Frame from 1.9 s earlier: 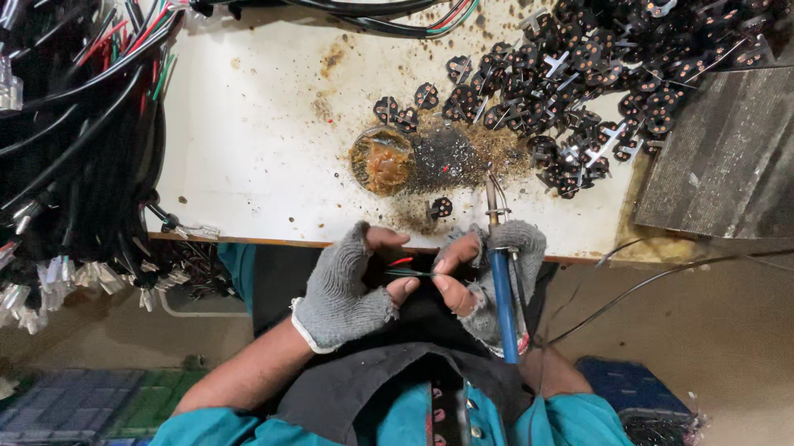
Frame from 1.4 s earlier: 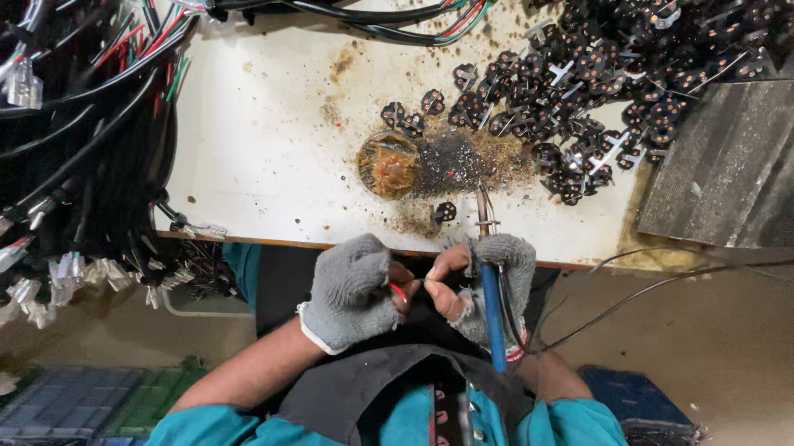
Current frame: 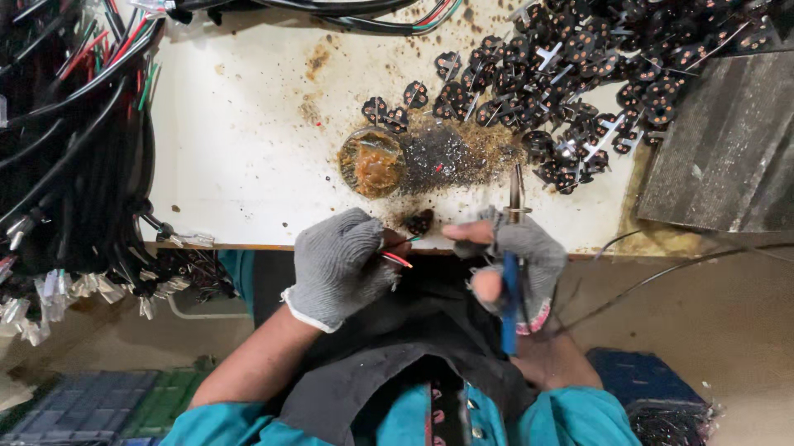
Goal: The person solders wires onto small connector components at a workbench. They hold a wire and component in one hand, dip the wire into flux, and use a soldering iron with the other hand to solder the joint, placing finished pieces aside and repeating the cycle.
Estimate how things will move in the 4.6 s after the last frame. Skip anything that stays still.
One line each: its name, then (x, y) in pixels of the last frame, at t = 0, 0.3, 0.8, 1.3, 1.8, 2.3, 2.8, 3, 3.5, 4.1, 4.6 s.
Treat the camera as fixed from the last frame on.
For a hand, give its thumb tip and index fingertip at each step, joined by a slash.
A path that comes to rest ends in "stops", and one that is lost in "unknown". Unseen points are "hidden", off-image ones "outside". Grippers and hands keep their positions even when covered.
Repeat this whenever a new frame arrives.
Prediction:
blue-handled soldering iron: (511, 260) (485, 284) (477, 304) (472, 309) (472, 305) (478, 303) (474, 301) (473, 300) (495, 260) (490, 250) (483, 261)
black cable with red and green wires: (390, 254) (398, 251) (403, 252) (407, 255) (409, 252) (409, 250) (410, 248) (411, 249) (411, 245) (413, 247) (414, 257)
right hand: (461, 293)/(467, 253) (453, 305)/(466, 259) (450, 285)/(464, 279) (452, 289)/(458, 286) (455, 295)/(446, 280) (457, 298)/(453, 283) (454, 289)/(450, 280) (452, 293)/(454, 290) (454, 251)/(463, 235) (438, 238)/(435, 227) (423, 258)/(426, 261)

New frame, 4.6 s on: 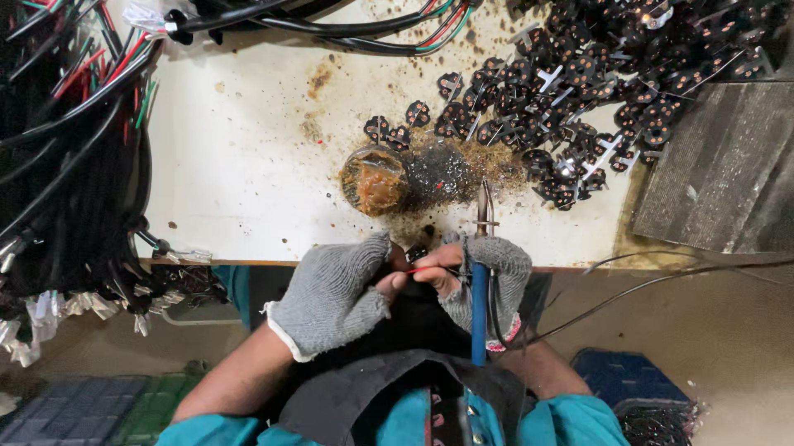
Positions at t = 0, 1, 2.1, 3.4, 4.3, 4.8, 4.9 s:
blue-handled soldering iron: (480, 273) (497, 317) (501, 267) (439, 277) (445, 272) (447, 275) (455, 291)
black cable with red and green wires: (412, 269) (382, 293) (324, 194) (401, 270) (390, 251) stops
small round black connector: (416, 253) (379, 255) (325, 145) hidden (399, 240) stops
left hand: (406, 284)/(398, 268) (394, 293)/(378, 295) (346, 196)/(332, 198) (396, 312)/(387, 298) (382, 266)/(380, 247) (385, 254)/(382, 239) (386, 250)/(383, 239)
right hand: (420, 268)/(424, 271) (428, 292)/(433, 278) (447, 252)/(477, 252) (418, 265)/(412, 252) (416, 255)/(420, 254) (417, 271)/(420, 252) (416, 306)/(425, 257)

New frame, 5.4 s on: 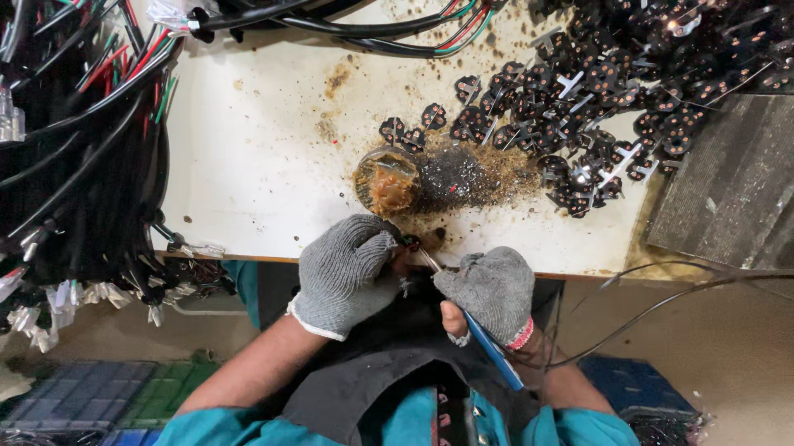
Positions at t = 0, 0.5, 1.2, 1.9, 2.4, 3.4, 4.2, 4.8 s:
blue-handled soldering iron: (469, 317) (454, 321) (467, 322) (461, 325) (465, 326) (448, 142) (478, 254) (490, 275)
black cable with red and green wires: (401, 248) (403, 248) (399, 248) (401, 247) (401, 247) (410, 233) stops
small round black connector: (433, 116) (433, 116) (433, 116) (433, 116) (433, 116) hidden (460, 211) (457, 223)
left hand: (400, 255)/(395, 244) (404, 252)/(397, 246) (403, 251)/(397, 244) (402, 251)/(397, 243) (402, 252)/(395, 247) (412, 235)/(402, 235) (406, 252)/(397, 245) (407, 247)/(400, 238)
right hand: (450, 304)/(443, 287) (443, 308)/(439, 292) (442, 292)/(445, 291) (442, 307)/(444, 300) (439, 296)/(458, 309) (447, 116)/(424, 87) (460, 230)/(457, 222) (462, 238)/(466, 246)

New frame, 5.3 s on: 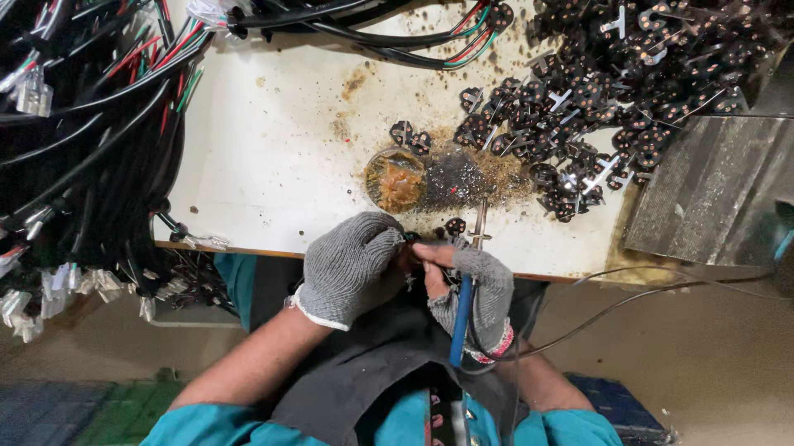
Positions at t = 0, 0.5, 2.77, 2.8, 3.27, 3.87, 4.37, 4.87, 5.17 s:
blue-handled soldering iron: (468, 285) (451, 285) (460, 262) (460, 262) (460, 263) (464, 260) (479, 262) stops
black cable with red and green wires: (404, 245) (375, 252) hidden hidden hidden hidden hidden hidden hidden
small round black connector: (455, 227) (455, 227) (436, 225) stops
bundle of black cables with soldered connectors: (360, 27) (360, 27) hidden hidden hidden outside stops
black cable with red and green wires: hidden hidden hidden hidden hidden hidden hidden (149, 128) (151, 158)
left hand: (403, 257)/(396, 245) (369, 269)/(367, 244) unknown
right hand: (435, 263)/(424, 247) (425, 263)/(417, 245) (447, 250)/(446, 238) (446, 250)/(446, 238) (446, 251)/(446, 240) (449, 239)/(450, 235) (437, 239)/(454, 224) stops

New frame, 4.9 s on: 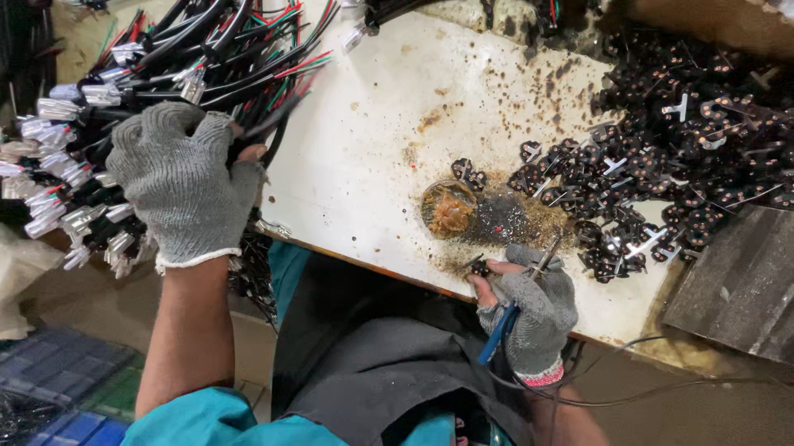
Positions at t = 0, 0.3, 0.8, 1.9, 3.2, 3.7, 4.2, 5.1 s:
blue-handled soldering iron: (514, 307) (513, 305) (552, 345) (519, 344) (522, 321) (505, 313) (513, 346) (482, 364)
black cable with red and green wires: (254, 131) (255, 154) (428, 312) (429, 316) (380, 217) (378, 216) (440, 283) (446, 283)
left hand: (255, 163)/(228, 143) (253, 176)/(238, 168) (396, 317)/(395, 316) (435, 327)/(444, 303) (402, 225)/(388, 219) (404, 225)/(392, 220) (435, 292)/(437, 280) (441, 290)/(433, 280)
right hand: (474, 277)/(496, 269) (473, 279)/(493, 267) (485, 325)/(514, 312) (455, 334)/(464, 324) (481, 287)/(495, 286) (464, 286)/(490, 295) (480, 359)/(501, 315) (465, 353)/(461, 334)

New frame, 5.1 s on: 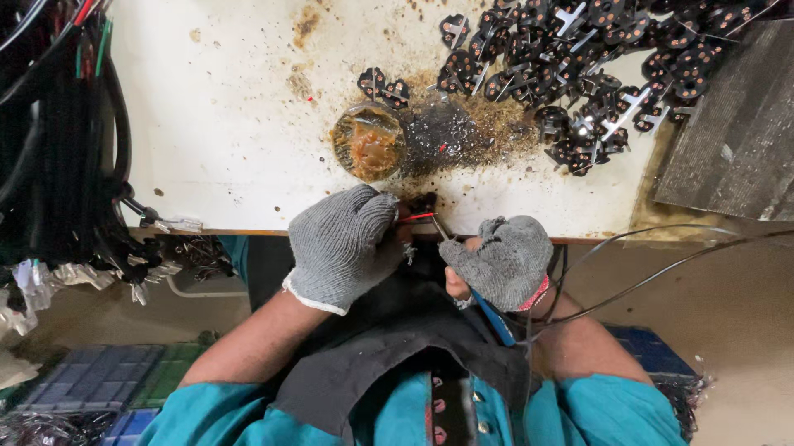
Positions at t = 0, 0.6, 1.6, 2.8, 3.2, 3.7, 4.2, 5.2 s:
blue-handled soldering iron: (473, 282) (476, 280) (475, 285) (529, 253) (519, 226) (517, 226) (560, 233) (508, 248)
small round black connector: (424, 202) (424, 202) (424, 202) (424, 202) (424, 202) (424, 202) (424, 202) (407, 195)
black cable with red and green wires: (407, 218) (406, 215) (407, 217) (419, 212) (430, 216) (432, 216) (433, 212) (405, 242)
left hand: (405, 227)/(391, 220) (407, 222)/(392, 214) (407, 230)/(394, 211) (414, 225)/(403, 206) (424, 228)/(414, 205) (429, 231)/(421, 201) (425, 220)/(417, 198) (409, 255)/(401, 246)
right hand: (454, 275)/(445, 258) (452, 271)/(448, 249) (450, 264)/(462, 267) (471, 237)/(478, 219) (454, 223)/(502, 202) (459, 219)/(499, 201) (488, 214)/(497, 207) (437, 243)/(443, 239)

